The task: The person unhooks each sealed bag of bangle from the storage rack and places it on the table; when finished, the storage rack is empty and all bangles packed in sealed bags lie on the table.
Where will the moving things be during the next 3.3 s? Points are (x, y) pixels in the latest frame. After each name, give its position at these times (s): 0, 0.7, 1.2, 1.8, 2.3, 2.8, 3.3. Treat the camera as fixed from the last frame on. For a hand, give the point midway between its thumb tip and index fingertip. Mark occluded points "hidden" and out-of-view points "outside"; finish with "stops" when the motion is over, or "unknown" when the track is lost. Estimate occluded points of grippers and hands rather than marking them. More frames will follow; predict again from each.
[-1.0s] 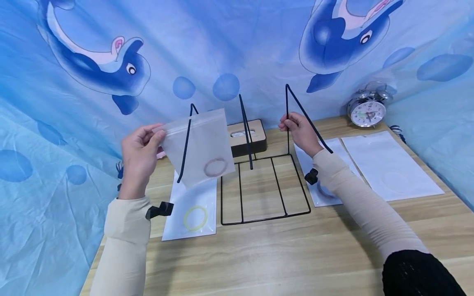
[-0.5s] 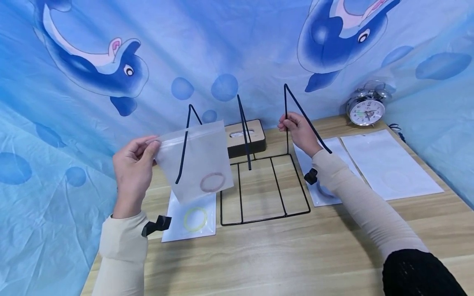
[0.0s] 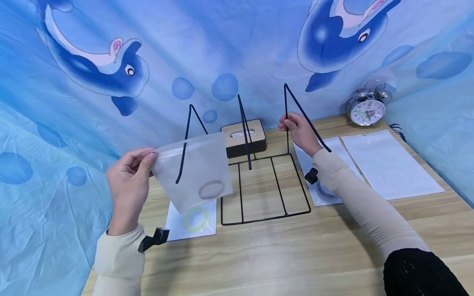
sealed plastic bag with brown bangle: (193, 172) (192, 201) (182, 220) (160, 250) (142, 242) (142, 224) (142, 211)
left hand: (150, 152) (139, 180) (129, 198) (123, 208) (110, 202) unknown

